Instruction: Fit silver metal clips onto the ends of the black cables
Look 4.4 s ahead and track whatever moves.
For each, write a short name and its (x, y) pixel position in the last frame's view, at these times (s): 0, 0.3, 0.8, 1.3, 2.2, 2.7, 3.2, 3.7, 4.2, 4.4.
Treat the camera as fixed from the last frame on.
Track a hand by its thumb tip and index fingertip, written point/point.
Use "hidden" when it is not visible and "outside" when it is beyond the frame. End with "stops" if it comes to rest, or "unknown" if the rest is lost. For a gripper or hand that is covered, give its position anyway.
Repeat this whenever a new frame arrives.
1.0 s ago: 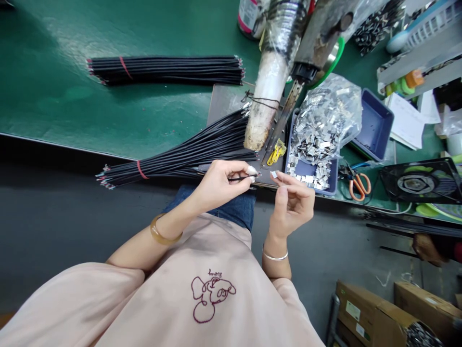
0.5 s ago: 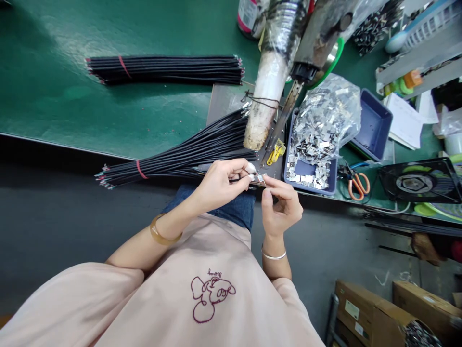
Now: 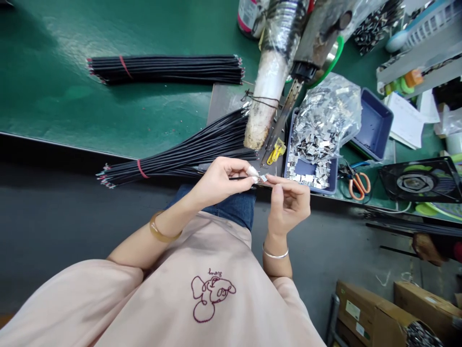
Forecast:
silver metal clip: (263, 178) (263, 172) (264, 170) stops
left hand: (257, 180)/(255, 183) (255, 177)/(254, 183) (257, 175)/(253, 181) (258, 172)/(252, 181) (258, 170)/(254, 177) (255, 173)/(253, 180) stops
right hand: (274, 185)/(276, 186) (266, 185)/(267, 187) (263, 182)/(263, 189) (263, 181)/(262, 187) (261, 180)/(261, 187) (264, 177)/(263, 177) stops

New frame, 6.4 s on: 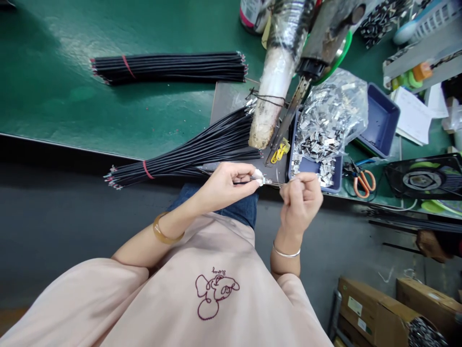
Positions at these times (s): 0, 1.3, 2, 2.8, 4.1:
black cable: (243, 181) (245, 170) (246, 169) (246, 187) (247, 192)
silver metal clip: (269, 181) (266, 167) (267, 166) (266, 187) (267, 191)
thin solder wire: (276, 185) hidden hidden (325, 192) (338, 193)
left hand: (260, 183)/(259, 188) (261, 171)/(258, 175) (263, 169)/(257, 175) (258, 189)/(256, 195) (257, 194)/(261, 198)
right hand: (291, 181)/(286, 184) (268, 174)/(269, 178) (268, 179)/(271, 184) (341, 215)/(355, 215) (356, 205)/(380, 203)

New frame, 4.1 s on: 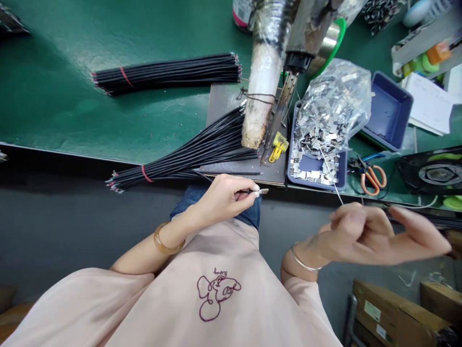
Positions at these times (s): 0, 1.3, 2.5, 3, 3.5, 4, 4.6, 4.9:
black cable: hidden (236, 178) (238, 179) (238, 181) (238, 174) (237, 171) (241, 168) (241, 168)
silver metal clip: hidden hidden (260, 173) (260, 173) (264, 176) (265, 168) stops
left hand: (253, 194)/(258, 198) (253, 180)/(245, 194) (257, 180)/(255, 185) (254, 179)/(251, 191) (257, 176)/(254, 180) (258, 174)/(256, 180) (257, 170)/(256, 174) (257, 170)/(255, 176)
right hand: (356, 204)/(382, 202) (322, 166)/(319, 167) (263, 177)/(262, 178) (264, 181)/(261, 183) (274, 183)/(272, 181) (262, 183)/(262, 186) (264, 175)/(263, 175) (263, 177)/(263, 179)

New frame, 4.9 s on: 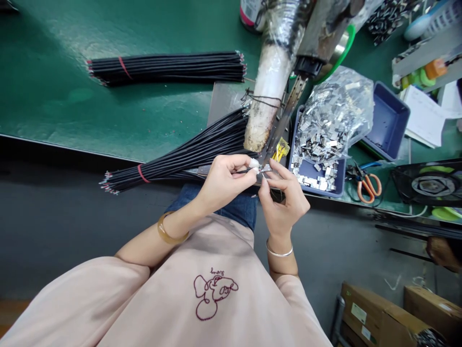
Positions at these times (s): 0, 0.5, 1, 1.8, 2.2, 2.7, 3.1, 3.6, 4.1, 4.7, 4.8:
black cable: (241, 171) (241, 173) (242, 173) (242, 175) (242, 174) (243, 177) (239, 183) (239, 181) (239, 183) (243, 174) (242, 173)
silver metal clip: (266, 169) (265, 170) (265, 170) (267, 174) (267, 170) (267, 178) (267, 183) (268, 177) (266, 181) (264, 170) (264, 169)
thin solder wire: hidden hidden hidden hidden hidden (276, 164) (276, 171) (281, 172) (299, 193) hidden hidden
left hand: (258, 173)/(255, 179) (258, 174)/(253, 180) (258, 174)/(254, 184) (257, 178)/(256, 184) (259, 175)/(257, 181) (260, 180)/(255, 189) (252, 187)/(249, 200) (253, 183)/(259, 188) (256, 184)/(256, 190) (259, 174)/(254, 183) (259, 173)/(255, 181)
right hand: (263, 181)/(263, 183) (265, 178)/(264, 179) (265, 178)/(265, 181) (300, 192)/(312, 185) (268, 180)/(266, 175) (266, 186)/(265, 184) (275, 183)/(276, 183) (280, 182)/(277, 186) (323, 208)/(320, 205) (265, 179)/(264, 179) (264, 176)/(262, 176)

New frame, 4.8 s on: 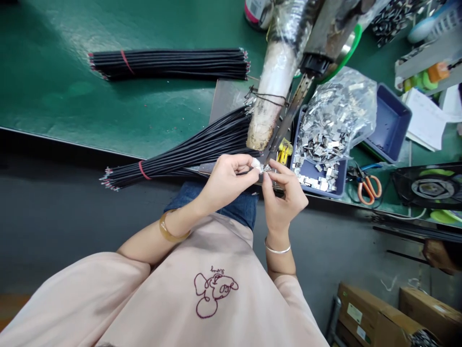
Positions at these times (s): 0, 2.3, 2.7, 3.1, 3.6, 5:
black cable: (244, 172) (238, 189) (240, 186) (240, 183) hidden hidden
silver metal clip: (266, 168) (258, 199) hidden hidden hidden hidden
left hand: (261, 172)/(257, 179) (254, 198)/(246, 211) (256, 193)/(257, 198) (256, 190)/(255, 193) (258, 193)/(256, 198) (261, 186)/(258, 188)

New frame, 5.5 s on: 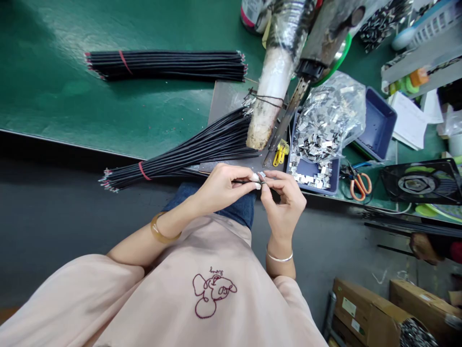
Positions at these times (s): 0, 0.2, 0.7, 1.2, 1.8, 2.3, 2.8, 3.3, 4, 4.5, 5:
black cable: (241, 180) (237, 181) (239, 181) (238, 174) (244, 172) (245, 170) (245, 171) (245, 170) (246, 186) (238, 182) (240, 185)
silver metal clip: (261, 176) (267, 175) (276, 175) (266, 172) (266, 168) (267, 168) (266, 169) (267, 168) (267, 187) (264, 181) (267, 182)
left hand: (259, 185)/(254, 191) (256, 182)/(250, 194) (258, 184)/(259, 184) (258, 177)/(256, 184) (257, 174)/(256, 179) (258, 172)/(255, 179) (258, 174)/(256, 182) (259, 171)/(254, 179) (263, 191)/(257, 192) (259, 182)/(246, 198) (256, 187)/(256, 191)
right hand: (264, 184)/(261, 186) (272, 182)/(269, 182) (280, 184)/(279, 185) (265, 185)/(266, 185) (267, 179)/(267, 178) (268, 177)/(268, 179) (267, 177)/(268, 181) (267, 176)/(266, 177) (272, 187)/(276, 189) (260, 189)/(259, 194) (286, 184)/(289, 189)

